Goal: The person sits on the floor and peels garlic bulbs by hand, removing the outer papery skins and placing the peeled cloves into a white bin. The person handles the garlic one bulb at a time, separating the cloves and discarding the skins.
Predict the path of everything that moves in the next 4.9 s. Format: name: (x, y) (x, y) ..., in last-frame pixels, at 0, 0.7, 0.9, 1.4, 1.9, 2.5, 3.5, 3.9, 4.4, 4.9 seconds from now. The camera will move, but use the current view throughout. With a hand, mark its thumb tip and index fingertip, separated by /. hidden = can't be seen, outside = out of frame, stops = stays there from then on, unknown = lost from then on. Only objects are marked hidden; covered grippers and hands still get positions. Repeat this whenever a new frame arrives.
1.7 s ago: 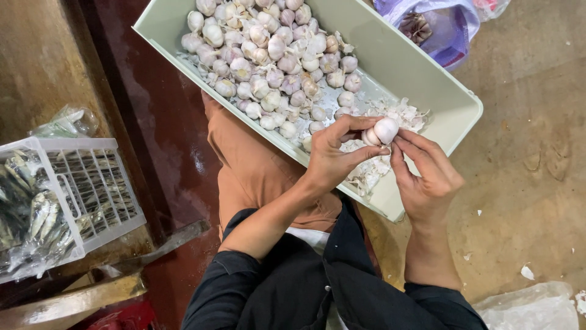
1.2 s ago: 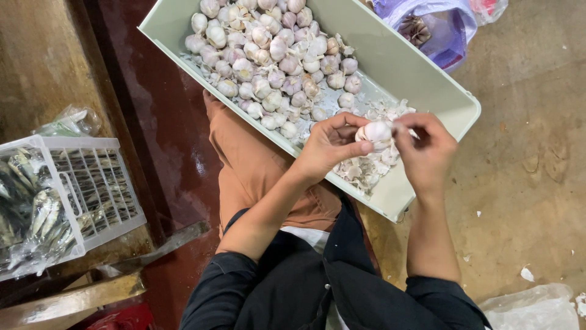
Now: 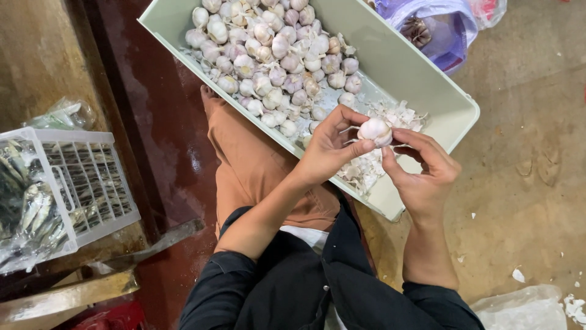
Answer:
left hand: (372, 144)/(366, 118) (363, 129)/(373, 107) (365, 129)/(370, 105) (376, 143)/(377, 113) (373, 141)/(371, 112) (357, 133)/(371, 109) (369, 152)/(374, 114) (370, 143)/(382, 120) (377, 151)/(390, 129) (374, 143)/(381, 117)
right hand: (382, 144)/(396, 135) (387, 132)/(384, 117) (390, 131)/(390, 121) (376, 148)/(391, 132) (390, 134)/(395, 128) (389, 139)/(403, 107) (390, 120)/(387, 124) (373, 138)/(381, 128) (390, 135)/(390, 134) (380, 138)/(384, 132)

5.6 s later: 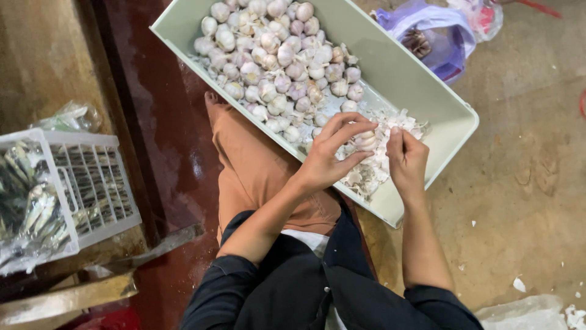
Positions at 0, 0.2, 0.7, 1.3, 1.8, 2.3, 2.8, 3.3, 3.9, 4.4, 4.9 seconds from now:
white garlic bulb: (364, 139) (368, 139) (385, 136) (381, 139) (385, 142) (384, 140) (397, 141) (386, 145) (391, 150) (406, 153) (400, 143)
left hand: (373, 151)/(376, 124) (368, 151)/(376, 123) (370, 143)/(372, 137) (368, 140)/(367, 137) (369, 145)/(370, 142) (369, 141)/(371, 138) (365, 138)/(370, 130) (374, 154)/(385, 132) (381, 168)/(385, 135) (363, 127)/(368, 124) (385, 143)/(389, 133)
right hand: (397, 130)/(389, 149) (370, 150)/(382, 123) (375, 146)/(397, 123) (373, 145)/(393, 132) (375, 148)/(395, 131) (376, 146)/(395, 128) (391, 152)/(409, 127) (385, 152)/(397, 127) (388, 159)/(401, 128) (419, 159)/(411, 135) (392, 151)/(412, 133)

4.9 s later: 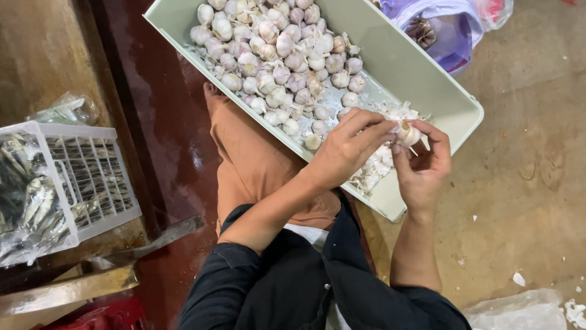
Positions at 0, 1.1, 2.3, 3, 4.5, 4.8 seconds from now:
white garlic bulb: (406, 135) (396, 145) (387, 135) (382, 145) (373, 153) (375, 159)
left hand: (390, 135)/(394, 125) (379, 145)/(390, 126) (388, 145)/(395, 120) (378, 145)/(395, 140) (373, 165)/(387, 144) (374, 170)/(393, 148)
right hand: (397, 143)/(418, 125) (409, 149)/(405, 127) (395, 142)/(405, 131) (393, 148)/(398, 145) (383, 164)/(385, 151) (388, 162)/(389, 157)

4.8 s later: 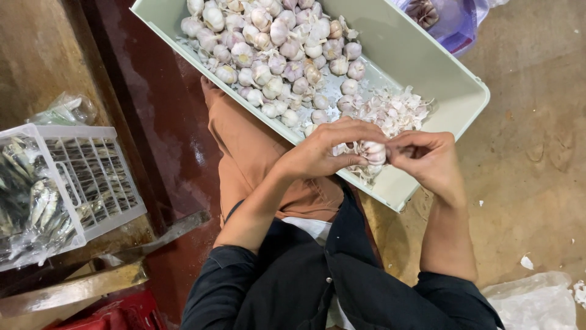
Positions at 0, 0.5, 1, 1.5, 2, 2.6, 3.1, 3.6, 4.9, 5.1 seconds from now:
white garlic bulb: (373, 151) (374, 135) (372, 134) (378, 147) (372, 145) (372, 143) (368, 136) (370, 144) stops
left hand: (371, 163)/(391, 140) (370, 143)/(384, 121) (373, 145)/(385, 119) (378, 160)/(391, 130) (370, 158)/(380, 124) (372, 155)/(379, 123) (364, 148)/(376, 124) (359, 156)/(382, 134) (364, 158)/(376, 136) (366, 159)/(379, 136)
right hand: (387, 153)/(389, 148) (384, 137)/(388, 132) (384, 141)/(391, 129) (391, 145)/(393, 137) (390, 141)/(392, 137) (387, 141)/(391, 137) (373, 143)/(384, 128) (374, 149)/(384, 138) (380, 152)/(386, 138) (387, 139)/(390, 136)

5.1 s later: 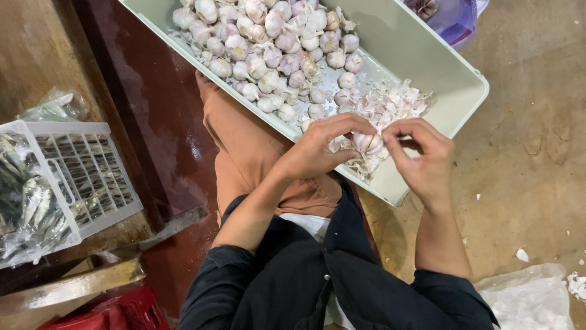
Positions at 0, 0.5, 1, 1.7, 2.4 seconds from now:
white garlic bulb: (367, 141) (367, 126) (362, 125) (367, 133) (363, 125)
left hand: (363, 155)/(376, 132) (366, 143)/(367, 111) (359, 137)/(358, 103) (364, 140)/(372, 114) (359, 130)/(367, 104)
right hand: (384, 135)/(387, 132) (377, 134)/(391, 125) (382, 122)/(380, 119) (382, 136)/(387, 126) (370, 134)/(380, 119)

